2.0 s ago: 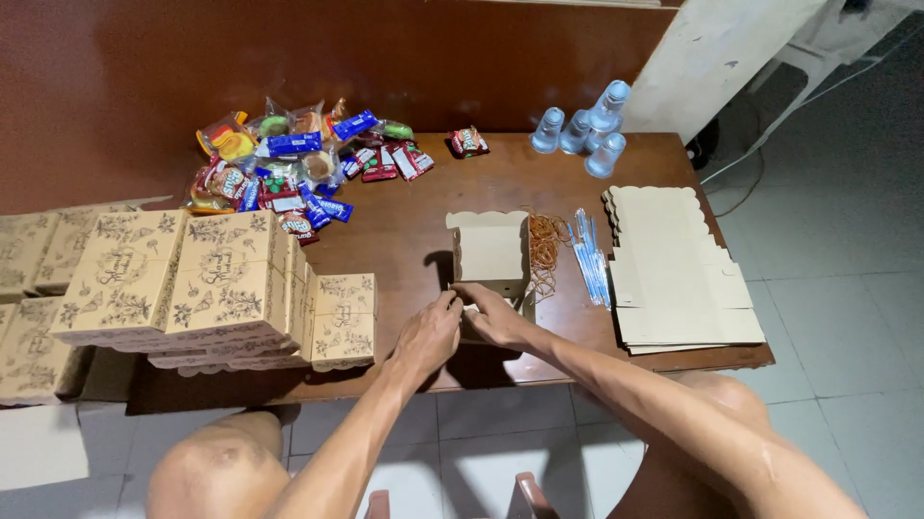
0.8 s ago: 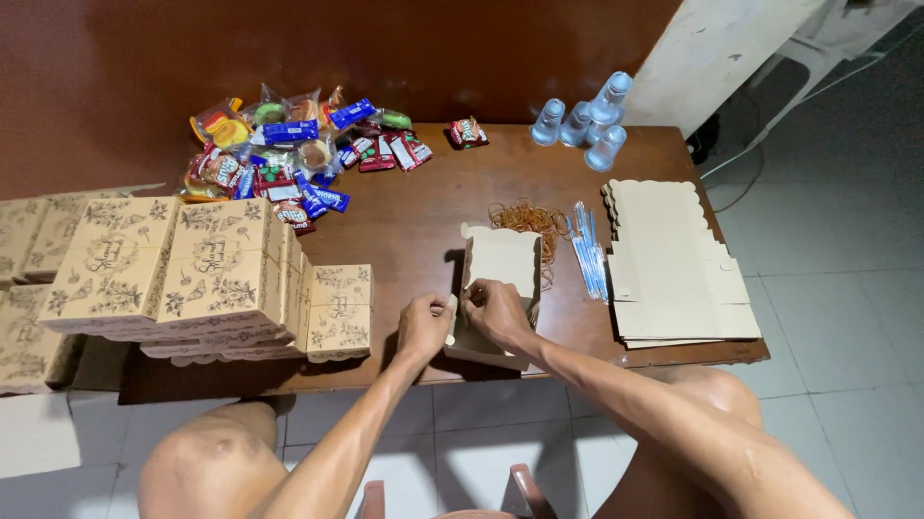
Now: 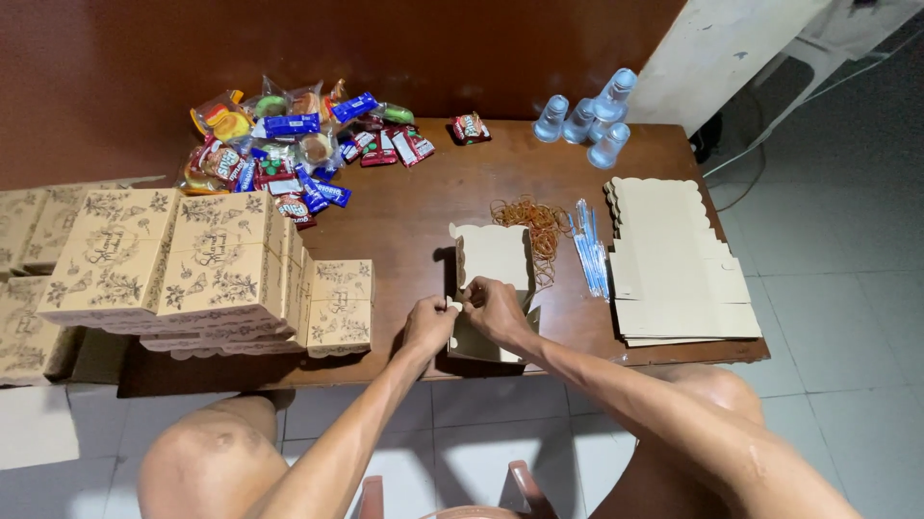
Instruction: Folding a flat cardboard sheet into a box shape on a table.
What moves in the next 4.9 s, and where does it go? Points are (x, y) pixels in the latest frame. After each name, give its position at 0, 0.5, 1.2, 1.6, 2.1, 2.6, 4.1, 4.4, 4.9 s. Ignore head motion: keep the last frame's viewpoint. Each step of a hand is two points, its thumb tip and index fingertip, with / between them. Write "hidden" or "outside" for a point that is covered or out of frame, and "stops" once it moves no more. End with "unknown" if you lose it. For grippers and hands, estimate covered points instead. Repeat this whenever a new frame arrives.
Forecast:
open cardboard snack box: (492, 290) (490, 286) (490, 284) (489, 278) (489, 279) (486, 279) (466, 281) (465, 282) (444, 287)
left hand: (457, 312)/(458, 312) (455, 304)/(452, 306) (452, 299)/(455, 302) (447, 302)/(449, 301) (450, 300)/(454, 299) (451, 297)/(452, 299) (453, 290)/(434, 306) (470, 303)/(454, 311) (477, 307)/(474, 305)
right hand: (465, 306)/(463, 303) (461, 301)/(457, 300) (457, 304)/(455, 302) (459, 304)/(455, 302) (464, 297)/(459, 298) (456, 310)/(446, 303) (509, 266)/(524, 272) (509, 301)/(522, 303) (477, 309)/(482, 308)

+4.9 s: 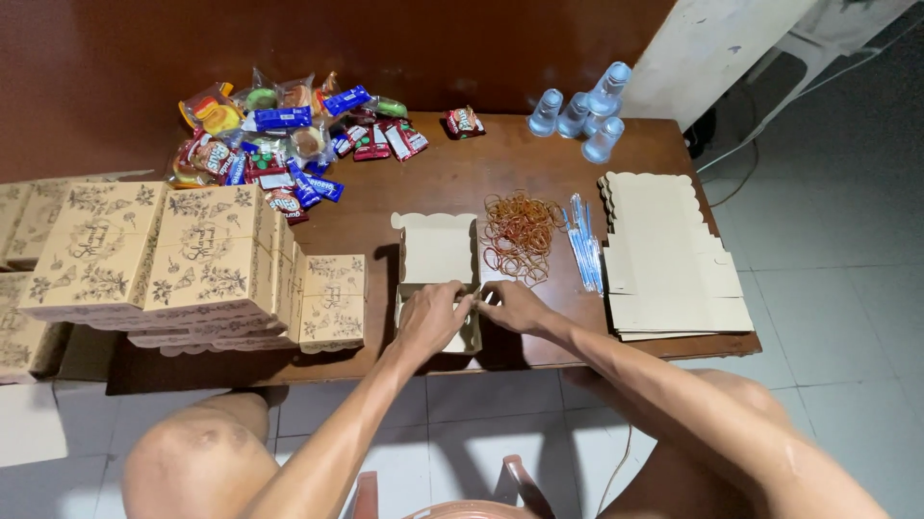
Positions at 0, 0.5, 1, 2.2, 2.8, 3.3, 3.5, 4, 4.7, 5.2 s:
left hand: (471, 302)/(467, 300) (461, 306)/(460, 311) (463, 310)/(463, 316) (464, 304)/(462, 302) (460, 307)/(460, 308) (463, 310)/(462, 312) (464, 313)/(462, 313) (461, 313)/(461, 312) (462, 321)/(459, 322) (465, 323)/(458, 323)

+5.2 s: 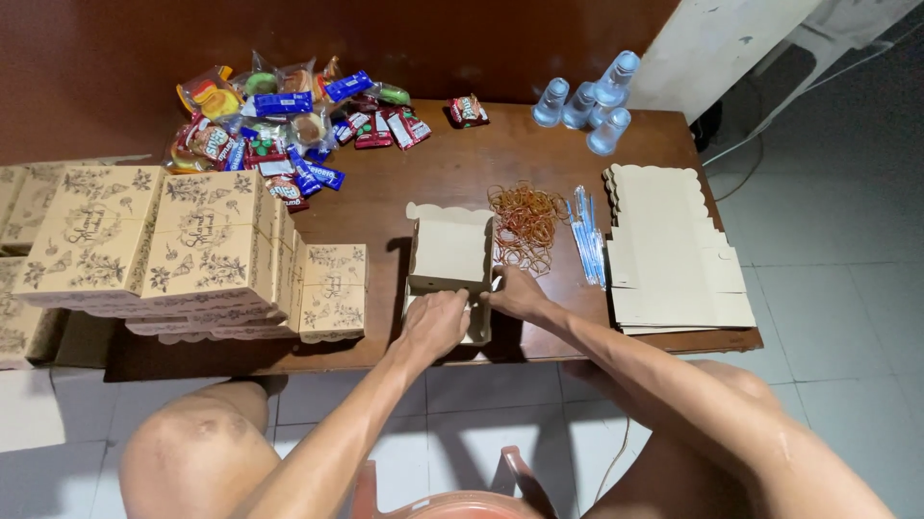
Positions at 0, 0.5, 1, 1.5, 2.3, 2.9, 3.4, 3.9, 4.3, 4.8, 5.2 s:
open cardboard snack box: (449, 275) (456, 277) (459, 278) (459, 278) (487, 289) (490, 293) (490, 295) (494, 295) (486, 291) stops
left hand: (467, 315)/(459, 315) (459, 298)/(459, 292) (434, 266)/(408, 219) (425, 259)/(410, 218) (455, 266)/(448, 242) (453, 261)/(455, 246) (445, 256)/(451, 250) (453, 257)/(463, 252) (443, 246)/(441, 242) (451, 240)/(449, 239) (453, 245)/(451, 241)
right hand: (480, 299)/(486, 291) (488, 299)/(489, 290) (484, 301)/(492, 287) (480, 262)/(470, 213) (469, 240)/(469, 233) (465, 251)/(463, 245) (457, 254)/(456, 246) (468, 242)/(462, 239) (464, 250)/(473, 230) (464, 242)/(473, 236) (461, 247)/(462, 237)

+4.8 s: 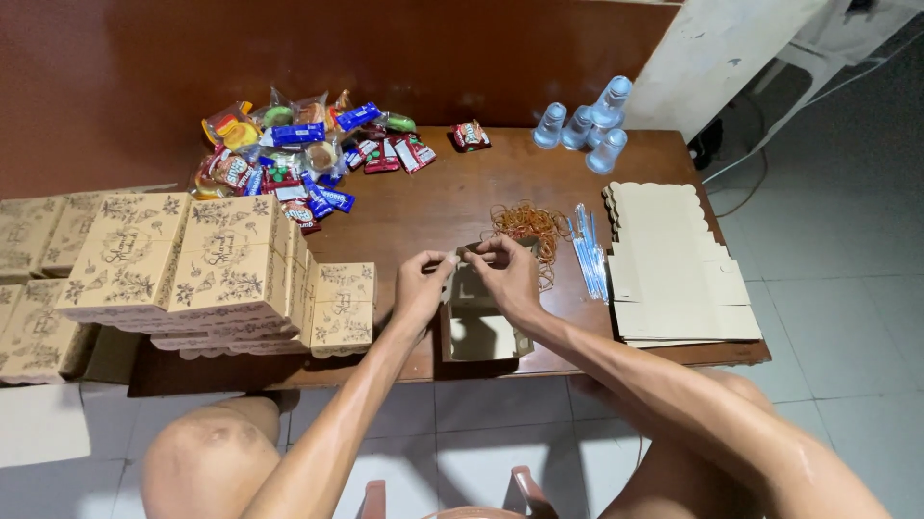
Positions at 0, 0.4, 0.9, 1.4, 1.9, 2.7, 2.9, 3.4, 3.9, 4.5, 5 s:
open cardboard snack box: (487, 300) (488, 301) (488, 300) (492, 300) (493, 299) (496, 299) (496, 298) (491, 299) (495, 299) (465, 286) (461, 289)
left hand: (454, 257)/(452, 255) (456, 261)/(454, 258) (453, 260)/(451, 258) (458, 263)/(459, 258) (459, 267)/(459, 260) (459, 266)/(455, 248) (465, 266)/(463, 248) (457, 269)/(452, 253) (462, 286)/(462, 255) (430, 266)/(430, 238) (433, 264)/(419, 223)
right hand: (466, 258)/(475, 252) (464, 263)/(464, 253) (460, 266)/(460, 259) (465, 266)/(465, 259) (465, 265)/(466, 258) (464, 260)/(466, 258) (465, 263)/(468, 260) (459, 259)/(458, 266) (464, 265)/(467, 266) (475, 252)/(491, 230) (495, 265)/(489, 243)

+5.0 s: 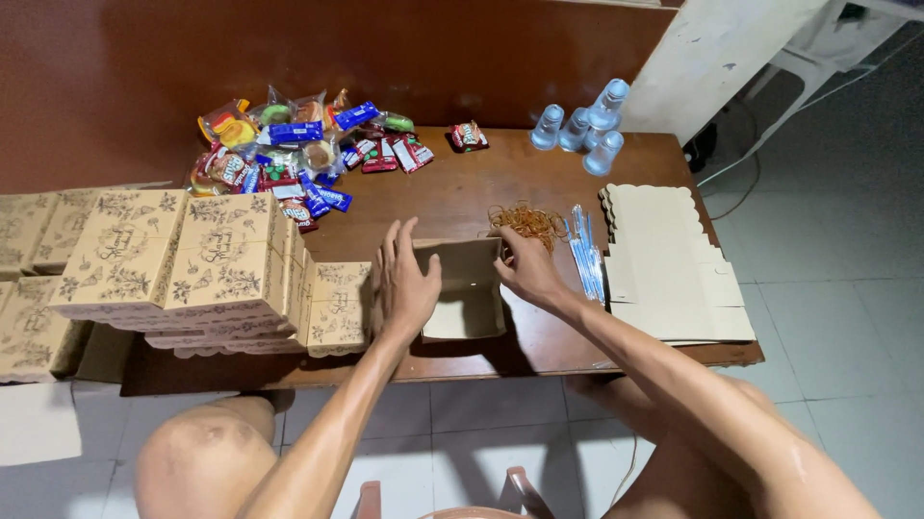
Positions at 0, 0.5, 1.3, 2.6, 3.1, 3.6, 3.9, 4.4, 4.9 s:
open cardboard snack box: (459, 288) (447, 292) (425, 299) (424, 302) (426, 302) (419, 301) stops
left hand: (431, 263)/(417, 222) (475, 262)/(466, 253) (456, 265)/(459, 260) (460, 266)/(463, 260) (459, 269)/(464, 261) (452, 269)/(456, 265) (456, 268)/(457, 265) (455, 276)/(455, 272) (455, 280)/(458, 280)
right hand: (493, 264)/(486, 243) (477, 266)/(473, 238) (462, 260)/(467, 256) (463, 263)/(465, 258) (466, 266)/(468, 262) (463, 269)/(463, 259) (461, 268)/(462, 261) (461, 271)/(466, 261) (460, 273)/(458, 267)

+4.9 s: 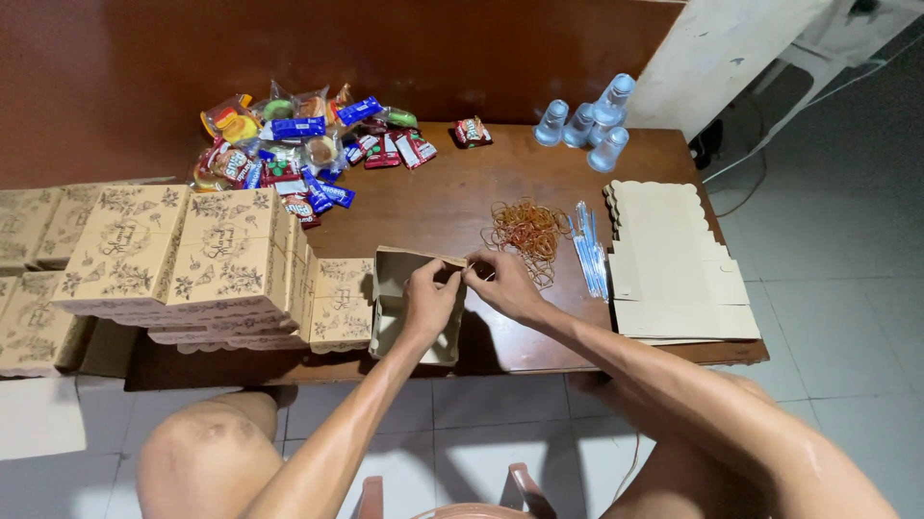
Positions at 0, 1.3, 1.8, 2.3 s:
open cardboard snack box: (417, 303) (453, 307) (470, 306) (472, 315)
left hand: (458, 278)/(461, 278) (436, 285)/(410, 270) (457, 314)/(455, 289) (457, 313)/(459, 299)
right hand: (463, 271)/(461, 265) (482, 287)/(485, 285) (493, 289)/(500, 273) (474, 309)/(474, 302)

